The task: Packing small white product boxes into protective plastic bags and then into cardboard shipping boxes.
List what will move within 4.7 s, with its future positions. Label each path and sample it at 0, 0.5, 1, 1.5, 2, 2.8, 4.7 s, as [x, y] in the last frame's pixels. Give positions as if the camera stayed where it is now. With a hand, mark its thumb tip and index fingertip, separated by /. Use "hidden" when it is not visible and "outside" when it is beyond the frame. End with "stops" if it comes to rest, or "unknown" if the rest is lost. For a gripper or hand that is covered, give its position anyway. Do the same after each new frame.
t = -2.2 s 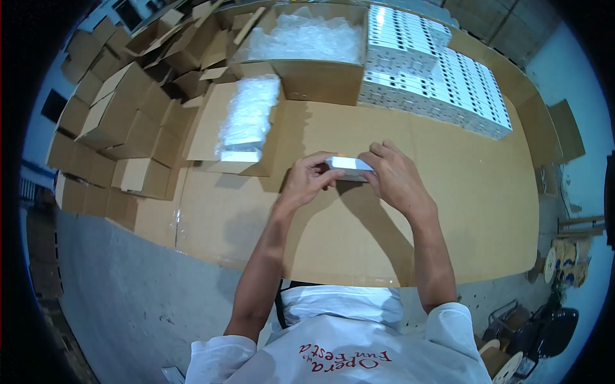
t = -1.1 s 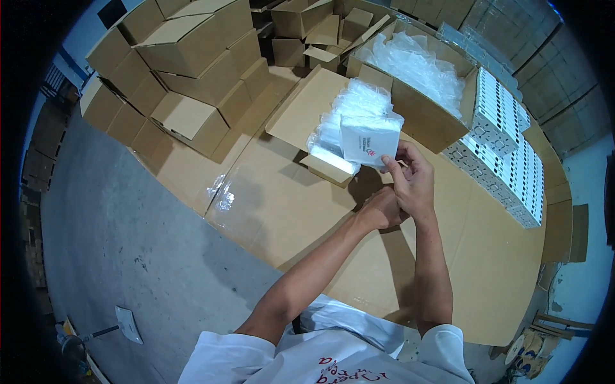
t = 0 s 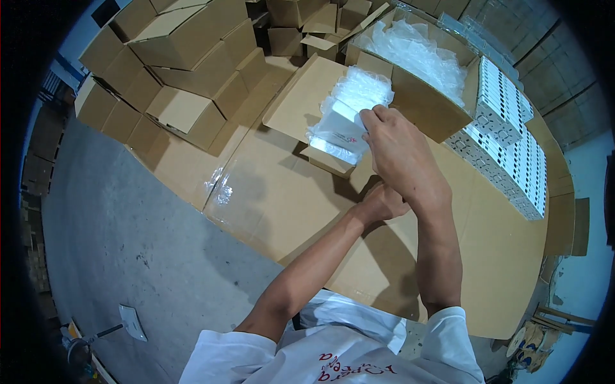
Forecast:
small white product box in plastic bag: [341, 127] [334, 126] [325, 134] hidden hidden hidden hidden
cardboard shipping box filled with bagged products: [339, 121] [339, 121] [339, 121] [339, 121] [339, 121] [344, 107] [445, 245]
left hand: [413, 202]/[414, 185] [417, 201]/[419, 188] [421, 203]/[421, 192] [416, 197]/[417, 186] [430, 210]/[431, 198] [390, 179]/[346, 149] [440, 298]/[453, 290]
right hand: [372, 138]/[370, 125] [351, 141]/[337, 111] [343, 155]/[330, 130] [323, 181]/[328, 135] [331, 201]/[340, 144] [485, 288]/[497, 267] [458, 322]/[474, 313]

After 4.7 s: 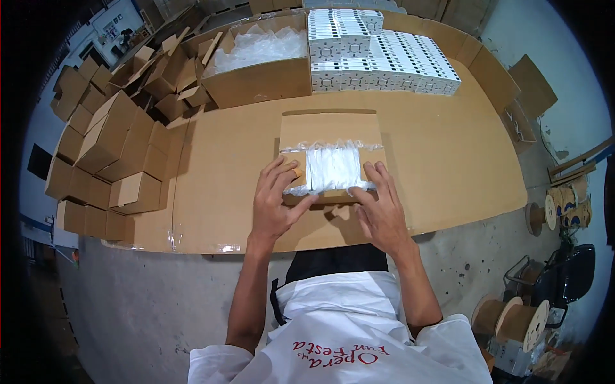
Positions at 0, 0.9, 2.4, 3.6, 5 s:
left hand: [303, 192]/[298, 175] [292, 148]/[278, 120] [303, 191]/[301, 186] [332, 189]/[330, 181] [317, 182]/[316, 178]
right hand: [360, 207]/[355, 185] [357, 216]/[349, 197] [367, 193]/[367, 183] [347, 188]/[348, 181] [359, 180]/[359, 174]

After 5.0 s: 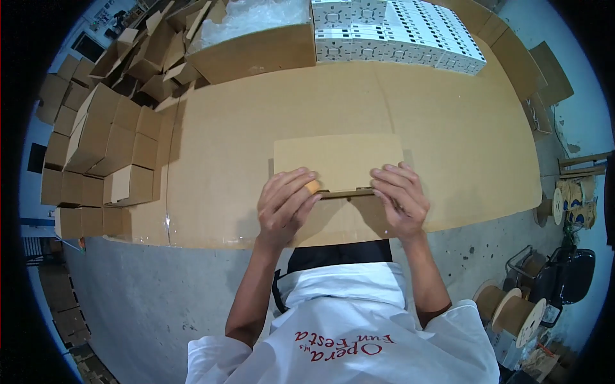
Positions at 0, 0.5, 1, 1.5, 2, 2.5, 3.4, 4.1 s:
cardboard shipping box filled with bagged products: [338, 166] [333, 164] [259, 162] [130, 190] [107, 199] [104, 200] [99, 204] [98, 196]
left hand: [315, 193]/[312, 191] [293, 200]/[286, 188] [200, 233]/[191, 222] [177, 258]/[170, 252] [186, 272]/[175, 263] [184, 269]/[177, 263] [182, 258]/[172, 251] [179, 258]/[170, 250]
right hand: [371, 189]/[372, 184] [370, 190]/[378, 164] [254, 215]/[261, 160] [104, 241]/[91, 206] [88, 246]/[76, 222] [95, 244]/[88, 233] [90, 240]/[83, 224] [109, 236]/[104, 221]

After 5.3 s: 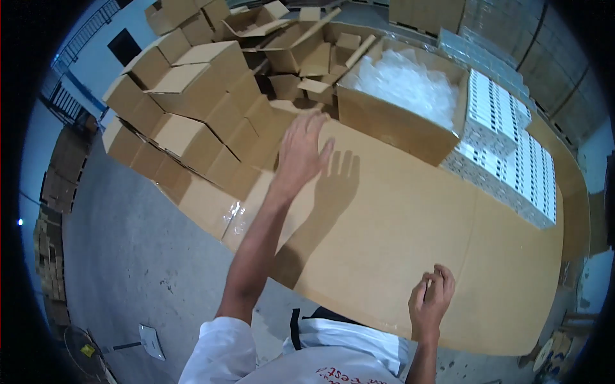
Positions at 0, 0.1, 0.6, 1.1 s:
empty open cardboard shipping box: [296, 49] [296, 49] [300, 39] [304, 25]
left hand: [330, 141]/[324, 118] [318, 92]/[308, 70] [297, 43]/[296, 38] [288, 23]/[291, 12]
right hand: [427, 284]/[428, 278] [428, 282]/[429, 276] [439, 269]/[441, 262] [445, 273]/[447, 265]

